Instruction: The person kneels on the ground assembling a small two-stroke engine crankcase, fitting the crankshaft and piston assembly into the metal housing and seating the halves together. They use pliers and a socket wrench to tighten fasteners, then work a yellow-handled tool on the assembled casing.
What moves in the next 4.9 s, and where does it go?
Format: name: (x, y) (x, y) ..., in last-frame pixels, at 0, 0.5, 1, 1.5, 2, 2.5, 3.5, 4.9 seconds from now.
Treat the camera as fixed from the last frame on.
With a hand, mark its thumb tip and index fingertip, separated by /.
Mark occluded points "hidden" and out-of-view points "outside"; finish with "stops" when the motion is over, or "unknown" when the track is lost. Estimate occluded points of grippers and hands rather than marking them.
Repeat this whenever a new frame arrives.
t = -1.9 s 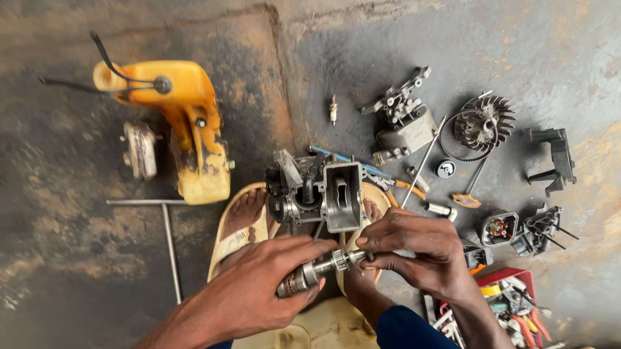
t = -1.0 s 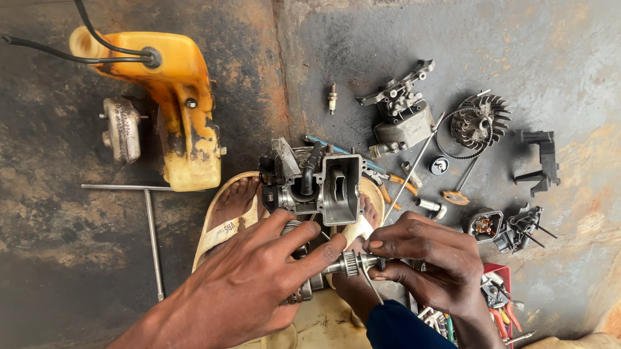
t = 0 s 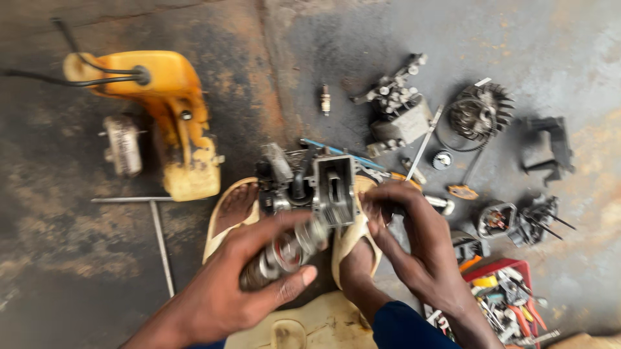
steel crankshaft and piston assembly: (279, 257) (279, 203) (276, 192) (274, 189) (276, 189) (279, 193) (271, 200) (264, 198)
small black oil seal ring: hidden hidden (334, 223) (325, 220) (339, 204) (333, 202) (309, 211) (294, 218)
left hand: (310, 278)/(316, 222) (273, 182)/(290, 152) (261, 170)/(275, 146) (251, 157)/(263, 135) (237, 166)/(256, 159) (245, 174)/(265, 169) (227, 167)/(252, 156) (216, 164)/(251, 176)
right hand: (367, 234)/(367, 202) (341, 238)/(335, 225) (334, 243)/(326, 214) (329, 238)/(328, 202) (337, 220)/(342, 189) (334, 223)/(343, 192) (299, 233)/(312, 198) (289, 239)/(307, 203)

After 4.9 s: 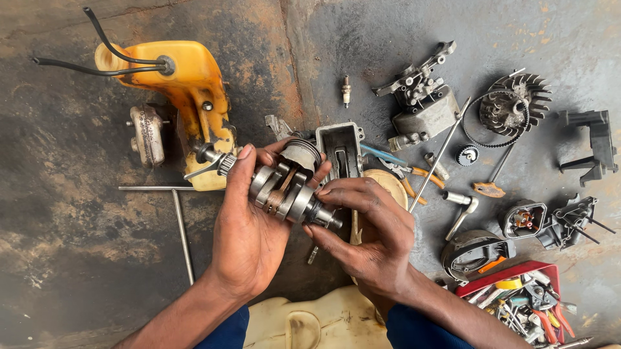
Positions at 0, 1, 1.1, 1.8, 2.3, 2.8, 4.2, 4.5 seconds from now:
steel crankshaft and piston assembly: (284, 190) (205, 180) (220, 184) (268, 186) (284, 195) (291, 196) (331, 165) (319, 173)
small black oil seal ring: (313, 210) (355, 215) (355, 221) (317, 210) (324, 204) hidden hidden hidden
left hand: (238, 155)/(271, 168) (142, 153)/(183, 160) (162, 157)/(202, 167) (221, 157)/(249, 157) (248, 165)/(258, 162) (264, 176)/(274, 168) (326, 183)/(332, 144) (338, 207)/(331, 158)
right hand: (308, 232)/(327, 196) (353, 240)/(371, 208) (354, 243)/(372, 211) (315, 230)/(322, 194) (321, 224)/(328, 194) (329, 222)/(332, 194) (349, 195)/(349, 153) (342, 201)/(332, 159)

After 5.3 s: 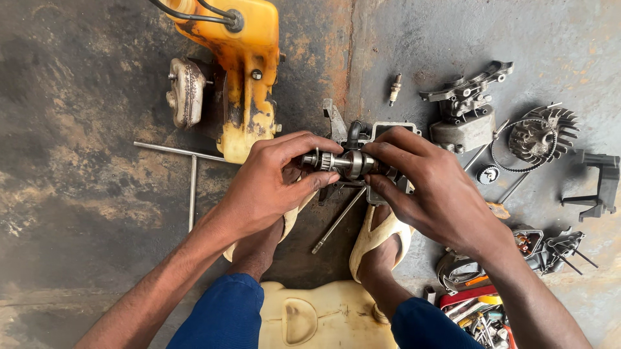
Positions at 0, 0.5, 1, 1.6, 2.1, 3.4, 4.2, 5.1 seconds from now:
steel crankshaft and piston assembly: (351, 164) (343, 165) (339, 163) (355, 206) (373, 174) (365, 169) (347, 175) (333, 175)
black toothed timing belt: (524, 145) (524, 145) (524, 145) (524, 145) (524, 145) (524, 145) (524, 145) (499, 142)
left hand: (335, 182)/(337, 151) (324, 184)/(328, 157) (378, 198)/(357, 135) (338, 230)/(378, 178) (347, 199)/(367, 149) (344, 198)/(360, 152) (333, 203)/(353, 163) (332, 193)/(340, 161)
right hand: (373, 183)/(366, 153) (363, 183)/(355, 152) (354, 211)/(359, 177) (387, 225)/(383, 185) (388, 187)/(398, 165) (385, 181)/(394, 157) (576, 205)/(574, 201) (512, 153)/(507, 152)

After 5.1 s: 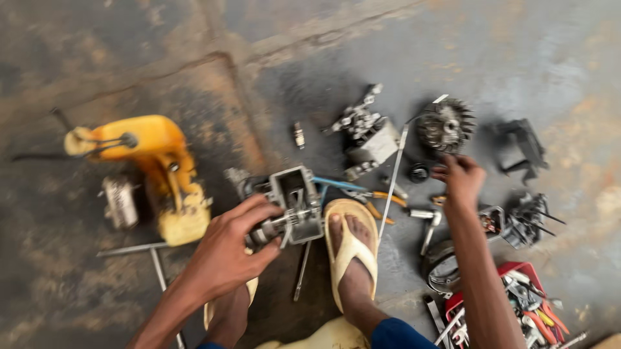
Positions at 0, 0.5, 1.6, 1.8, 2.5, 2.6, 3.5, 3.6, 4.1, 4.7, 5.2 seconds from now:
steel crankshaft and piston assembly: (272, 228) (277, 228) (276, 224) (278, 225) (274, 220) (273, 220) (278, 223) (278, 225) (270, 220) (259, 211) (259, 206)
black toothed timing belt: (430, 141) (383, 222) (306, 214) (305, 220) (303, 213) (304, 213) (310, 206) (310, 208) (300, 211) (296, 208) (297, 202)
left hand: (275, 244)/(275, 213) (286, 241)/(287, 210) (306, 236)/(298, 195) (307, 238)/(299, 192) (312, 241)/(291, 181) (309, 242)/(289, 182) (311, 234)/(301, 183) (310, 235)/(302, 188) (299, 232)/(295, 196) (289, 225)/(288, 192) (287, 219)/(287, 190)
right hand: (445, 146)/(443, 146) (395, 230)/(400, 214) (318, 267)/(321, 253) (315, 279)/(324, 234) (323, 256)/(326, 245) (323, 255)/(328, 245) (320, 238)/(325, 236) (319, 237)/(326, 234) (321, 267)/(286, 168) (313, 246)/(300, 196) (321, 205)/(310, 191)

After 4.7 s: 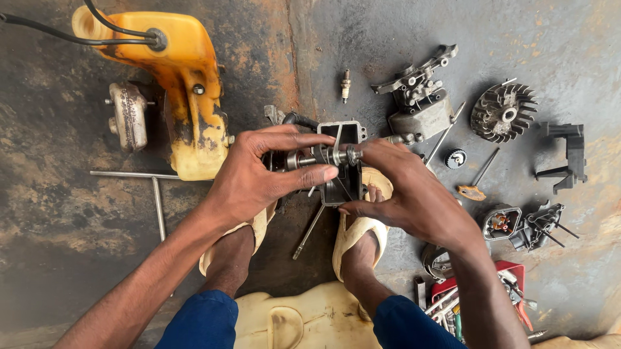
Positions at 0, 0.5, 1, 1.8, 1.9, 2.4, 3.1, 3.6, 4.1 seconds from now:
right hand: (344, 209)/(342, 151) (359, 167)/(353, 149) (360, 162)/(354, 146) (369, 172)/(367, 157) (369, 171)/(368, 156) (370, 164)/(367, 150) (358, 166)/(354, 151) (340, 204)/(341, 141) (358, 168)/(347, 144)

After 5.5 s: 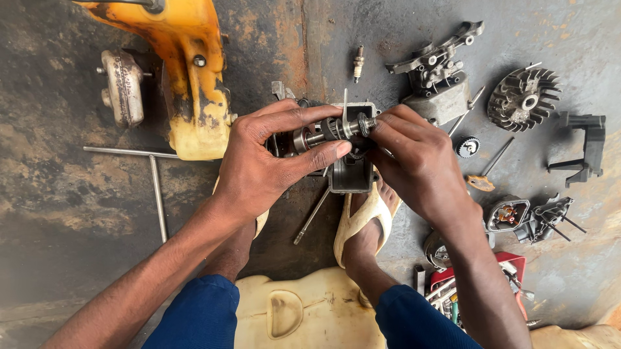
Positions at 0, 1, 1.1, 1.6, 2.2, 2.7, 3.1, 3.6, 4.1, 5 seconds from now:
steel crankshaft and piston assembly: (304, 139) (303, 140) (302, 140) (303, 140) (311, 151) (309, 154) (316, 160) (326, 162) (328, 153) (326, 149)
black toothed timing belt: (335, 133) (334, 133) (333, 133) (337, 137) (339, 142) (335, 148) (346, 157) (354, 159) (358, 152) (360, 150)
left hand: (343, 156)/(338, 112) (344, 157)/(338, 113) (341, 156)/(337, 112) (342, 157)/(336, 113) (347, 166)/(344, 121) (341, 169)/(343, 126) (346, 180)/(348, 136) (351, 182)/(348, 140) (340, 194)/(338, 129) (311, 167)/(323, 116)
right hand: (373, 156)/(365, 132) (374, 167)/(358, 145) (373, 168)/(356, 145) (361, 174)/(374, 138) (354, 178)/(366, 145) (360, 162)/(356, 135) (362, 149)/(355, 131) (363, 185)/(363, 138) (358, 173)/(359, 137) (363, 168)/(364, 132)

